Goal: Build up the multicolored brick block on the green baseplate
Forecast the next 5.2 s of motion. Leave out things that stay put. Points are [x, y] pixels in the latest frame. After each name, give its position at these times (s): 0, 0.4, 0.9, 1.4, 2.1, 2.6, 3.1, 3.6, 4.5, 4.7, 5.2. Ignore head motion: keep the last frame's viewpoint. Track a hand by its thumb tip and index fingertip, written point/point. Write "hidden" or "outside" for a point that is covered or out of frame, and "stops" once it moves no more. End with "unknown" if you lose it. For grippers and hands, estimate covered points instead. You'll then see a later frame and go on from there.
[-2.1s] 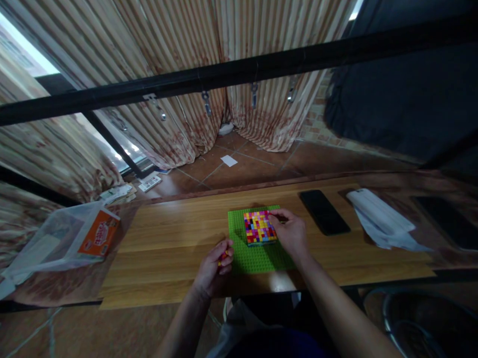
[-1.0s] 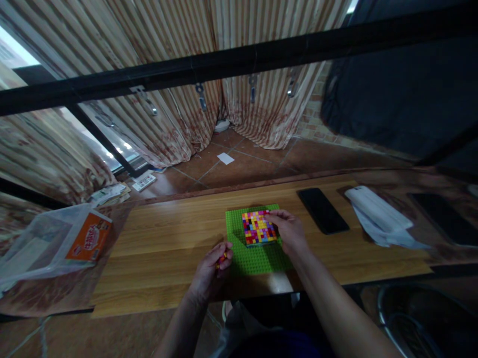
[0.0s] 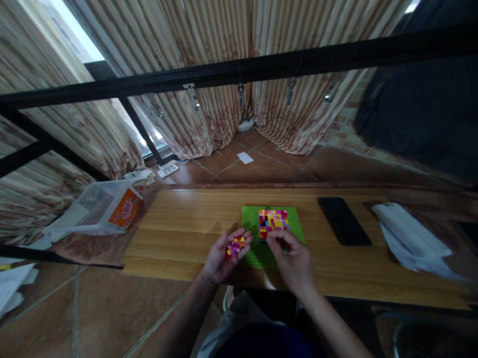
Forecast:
small orange brick: hidden hidden [242, 242] [242, 242] [299, 225] [283, 214] [280, 212] [281, 211] hidden hidden hidden
right hand: [269, 238]/[266, 236] [242, 247]/[240, 242] [242, 245]/[239, 243] [243, 248]/[239, 243] [296, 228]/[299, 221] [283, 216]/[280, 214] [281, 215]/[282, 211] [281, 216]/[283, 207] [251, 243]/[242, 237] [246, 242]/[239, 237] [246, 241]/[242, 243]

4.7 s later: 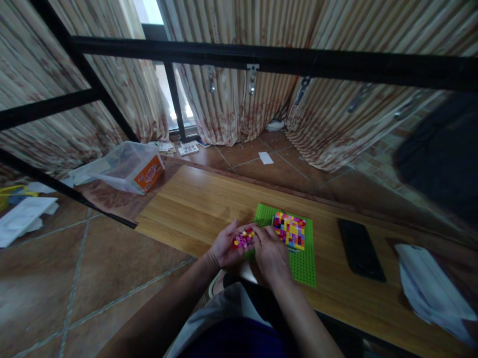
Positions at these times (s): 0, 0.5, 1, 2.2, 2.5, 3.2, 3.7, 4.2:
small orange-yellow brick: hidden [254, 235] [297, 222] [300, 220] [299, 220] hidden hidden hidden
right hand: [257, 236]/[250, 230] [259, 236]/[253, 236] [302, 225]/[298, 223] [300, 222]/[301, 221] [302, 224]/[301, 221] [252, 231]/[245, 230] [250, 231]/[247, 233] [263, 230]/[255, 223]

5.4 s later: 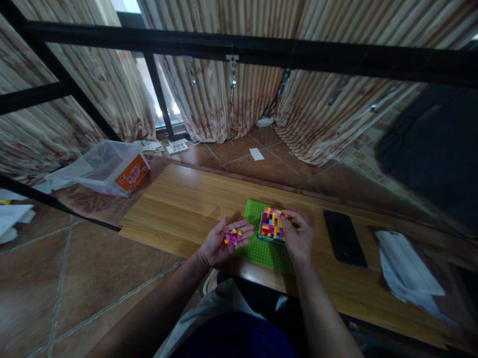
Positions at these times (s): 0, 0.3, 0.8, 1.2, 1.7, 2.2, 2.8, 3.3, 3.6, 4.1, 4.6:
small yellow brick: hidden hidden hidden hidden [238, 232] [253, 225] [278, 215] stops
right hand: [285, 216]/[281, 213] [284, 216]/[283, 214] [285, 216]/[282, 214] [251, 232]/[243, 228] [240, 237]/[235, 235] [256, 226]/[248, 223] [281, 217]/[275, 215] [281, 212]/[279, 214] [282, 215]/[281, 215] [284, 215]/[283, 209] [284, 215]/[281, 211]

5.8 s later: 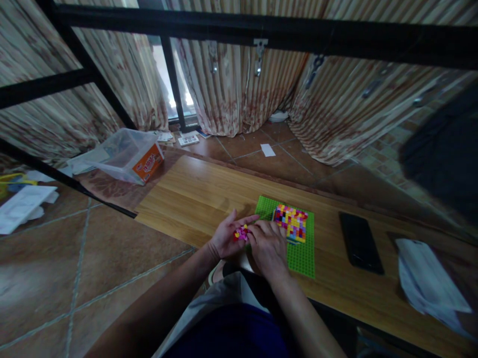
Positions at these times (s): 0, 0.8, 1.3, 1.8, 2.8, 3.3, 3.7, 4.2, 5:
small yellow brick: [249, 230] [293, 214] [287, 211] [288, 210] hidden hidden hidden hidden hidden
small yellow brick: hidden hidden hidden hidden hidden [246, 227] [247, 228] [281, 215] [288, 211]
right hand: [249, 232]/[248, 231] [297, 217]/[289, 214] [293, 212]/[286, 211] [291, 210]/[289, 213] [293, 220]/[286, 214] [248, 228]/[242, 225] [247, 228]/[243, 230] [282, 218]/[278, 215] [291, 212]/[289, 211]

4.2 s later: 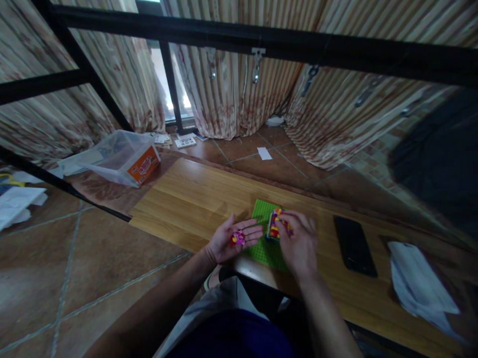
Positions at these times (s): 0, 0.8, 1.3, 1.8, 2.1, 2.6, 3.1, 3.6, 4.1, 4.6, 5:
small yellow brick: [278, 219] [285, 215] [287, 213] [287, 213] [286, 211] [284, 210] hidden hidden hidden hidden hidden
small pink brick: hidden hidden hidden hidden hidden hidden hidden [241, 239] [261, 232] [294, 217] [281, 215]
right hand: [279, 222]/[275, 219] [288, 216]/[285, 215] [291, 213]/[288, 211] [290, 213]/[287, 212] [288, 209]/[286, 211] [285, 210]/[283, 210] [302, 218]/[298, 214] [241, 244]/[236, 238] [264, 235]/[257, 228] [294, 219]/[291, 215] [284, 215]/[280, 217]

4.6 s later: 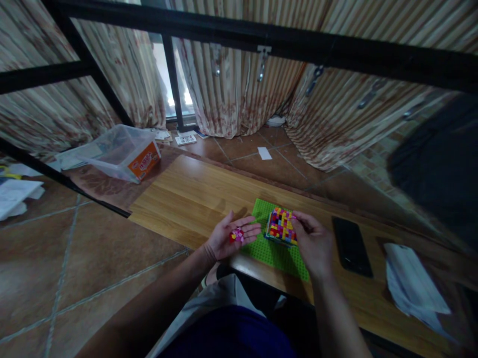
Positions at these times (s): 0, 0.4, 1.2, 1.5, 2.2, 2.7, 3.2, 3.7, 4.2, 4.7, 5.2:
small pink brick: [294, 216] [281, 214] [283, 213] [284, 211] [281, 210] hidden hidden hidden hidden hidden hidden
small pink brick: hidden hidden hidden hidden hidden hidden [242, 237] [277, 222] [275, 211] stops
right hand: [294, 218]/[291, 214] [284, 214]/[280, 216] [283, 212]/[284, 214] [288, 208]/[286, 208] [283, 209]/[279, 211] [265, 231]/[259, 228] [246, 239]/[239, 240] [279, 226]/[273, 222] [280, 212]/[275, 212] [278, 209]/[279, 213] [279, 214]/[276, 213]

